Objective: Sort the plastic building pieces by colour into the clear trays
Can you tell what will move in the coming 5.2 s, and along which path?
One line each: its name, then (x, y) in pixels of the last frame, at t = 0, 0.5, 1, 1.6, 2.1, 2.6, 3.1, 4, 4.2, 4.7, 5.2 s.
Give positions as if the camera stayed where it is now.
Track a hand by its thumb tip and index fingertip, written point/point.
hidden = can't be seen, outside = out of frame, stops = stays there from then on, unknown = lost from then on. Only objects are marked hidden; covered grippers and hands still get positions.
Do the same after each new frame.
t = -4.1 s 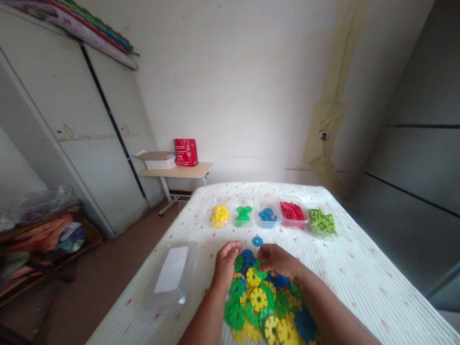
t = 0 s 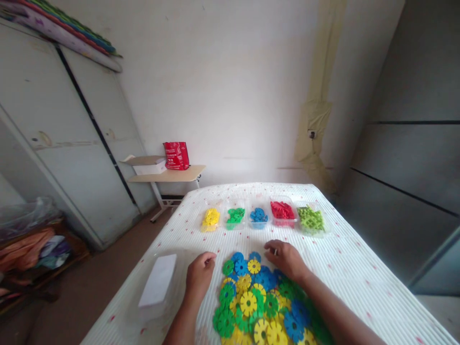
yellow flower-shaped disc: (254, 266) (256, 264) (248, 272) (242, 276) (242, 277) (241, 264) hidden hidden hidden hidden hidden
blue flower-shaped disc: hidden hidden hidden hidden hidden hidden (229, 266) (229, 266) (229, 268) (225, 265) (229, 251)
left hand: (212, 258)/(216, 256) (214, 260)/(219, 257) (215, 259)/(219, 257) (215, 260)/(219, 257) (215, 259)/(219, 256) (215, 259)/(219, 256) (214, 261)/(219, 257) (230, 278)/(235, 256) (230, 278)/(234, 256) (227, 272)/(228, 264) (231, 253)/(230, 252)
right hand: (270, 253)/(266, 250) (258, 271)/(257, 260) (250, 279)/(245, 281) (249, 281)/(238, 275) (246, 285)/(239, 276) (243, 273)/(240, 263) (230, 226)/(231, 221) (289, 252)/(287, 253) stops

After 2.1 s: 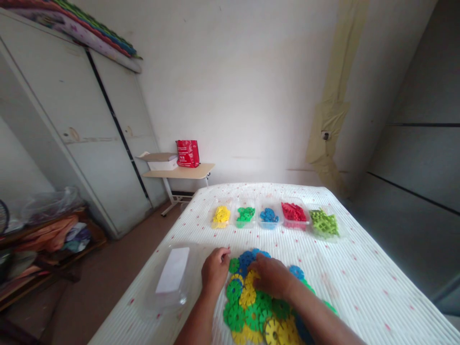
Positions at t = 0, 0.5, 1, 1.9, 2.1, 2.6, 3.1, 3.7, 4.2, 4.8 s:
yellow flower-shaped disc: (252, 275) (252, 261) hidden hidden hidden hidden hidden hidden hidden hidden
blue flower-shaped disc: hidden hidden (241, 263) (241, 263) (241, 264) (237, 261) (242, 248) hidden hidden hidden
left hand: (226, 255)/(230, 253) (226, 255)/(230, 253) (225, 256)/(230, 253) (241, 274)/(245, 254) (241, 275)/(245, 254) (238, 268)/(239, 261) (243, 250)/(241, 249) (250, 226)/(253, 223) (231, 260)/(233, 258) (247, 283)/(243, 265)
right hand: (258, 282)/(250, 274) (255, 271)/(251, 260) (242, 224)/(243, 219) (301, 254)/(298, 255) stops

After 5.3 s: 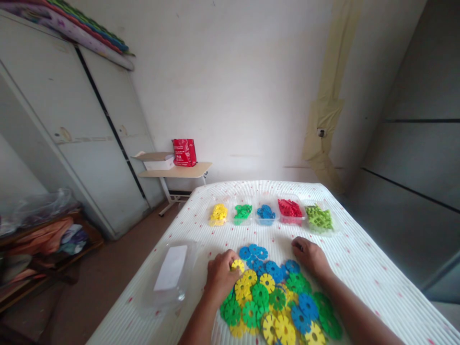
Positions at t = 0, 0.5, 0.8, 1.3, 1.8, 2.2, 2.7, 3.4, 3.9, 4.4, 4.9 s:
yellow flower-shaped disc: (238, 265) (228, 256) (228, 254) (230, 254) (232, 254) (235, 256) (222, 210) hidden hidden hidden hidden
yellow flower-shaped disc: (249, 278) (249, 278) (249, 277) (253, 268) (251, 256) (243, 258) (225, 211) hidden hidden hidden hidden
blue flower-shaped disc: hidden hidden hidden hidden hidden hidden hidden (253, 250) (253, 250) (256, 248) (265, 243)
left hand: (235, 271)/(237, 264) (229, 254)/(226, 252) (227, 253)/(224, 253) (229, 255)/(227, 253) (229, 254)/(228, 253) (232, 256)/(233, 255) (218, 250)/(220, 248) (225, 252)/(226, 251) (242, 260)/(244, 247) (245, 261)/(244, 249) (238, 262)/(242, 253)
right hand: (296, 248)/(294, 249) (254, 275)/(246, 275) (254, 284)/(242, 276) (258, 266)/(253, 268) (255, 252)/(250, 253) (248, 254)/(242, 256) (230, 219)/(229, 215) (298, 234)/(297, 235) (306, 242)/(303, 242) (257, 249)/(257, 243) (267, 243)/(264, 241)

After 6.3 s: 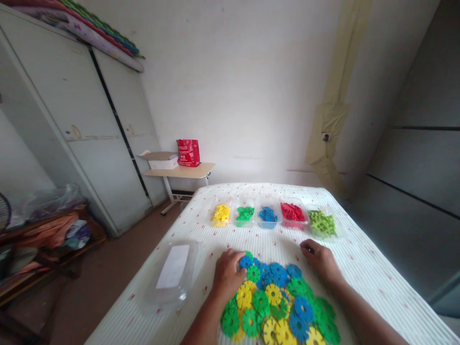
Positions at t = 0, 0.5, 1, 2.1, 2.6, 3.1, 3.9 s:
blue flower-shaped disc: (245, 262) (238, 259) (232, 258) (231, 259) (232, 259) (232, 259) (250, 241)
green flower-shaped disc: (249, 256) (249, 256) (251, 250) (246, 210) hidden hidden hidden
left hand: (241, 270)/(246, 254) (234, 263)/(238, 261) (226, 260)/(230, 250) (229, 264)/(231, 252) (228, 261)/(232, 252) (224, 263)/(224, 258) (249, 242)/(246, 244)
right hand: (303, 249)/(300, 251) (255, 251)/(249, 248) (253, 254)/(250, 251) (260, 215)/(258, 213) (315, 253)/(313, 255) (312, 253)/(311, 256) (311, 254)/(310, 256)

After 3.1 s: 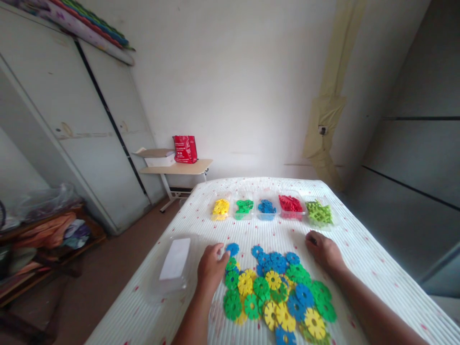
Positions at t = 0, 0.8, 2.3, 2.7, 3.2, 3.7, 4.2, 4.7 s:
blue flower-shaped disc: (232, 249) (250, 232) hidden hidden hidden hidden hidden hidden
pile of mixed-colour discs: (275, 293) (275, 293) (260, 266) stops
yellow flower-shaped disc: hidden hidden hidden hidden hidden (283, 267) (294, 247) (284, 259)
left hand: (225, 254)/(225, 249) (249, 232)/(246, 234) (243, 263)/(244, 247) (225, 253)/(228, 248) (225, 255)/(229, 251) stops
right hand: (309, 241)/(309, 244) (308, 242)/(307, 244) (273, 268)/(269, 250) (296, 256)/(292, 257) (283, 276)/(282, 269) (286, 274)/(286, 264) (292, 252)/(292, 247) (293, 251)/(293, 244)

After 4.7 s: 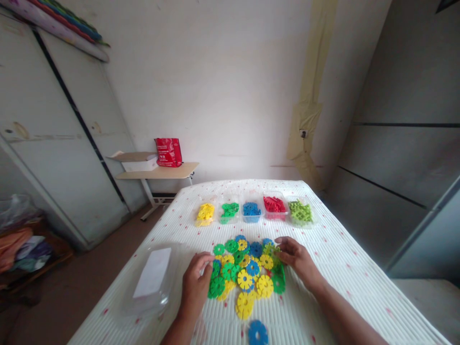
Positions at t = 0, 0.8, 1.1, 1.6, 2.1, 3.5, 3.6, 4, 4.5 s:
lime green flower-shaped disc: (272, 250) (295, 197) (292, 195) hidden hidden hidden hidden hidden hidden
green flower-shaped disc: hidden hidden hidden hidden (267, 257) (269, 250) (269, 251) (246, 222) (221, 202)
right hand: (276, 252)/(276, 245) (304, 199)/(302, 199) (298, 193)/(296, 195) (302, 196)/(295, 195) (275, 252)/(273, 254) (277, 254)/(268, 251) (278, 254)/(269, 254) (246, 221)/(244, 219) (253, 211)/(252, 211)

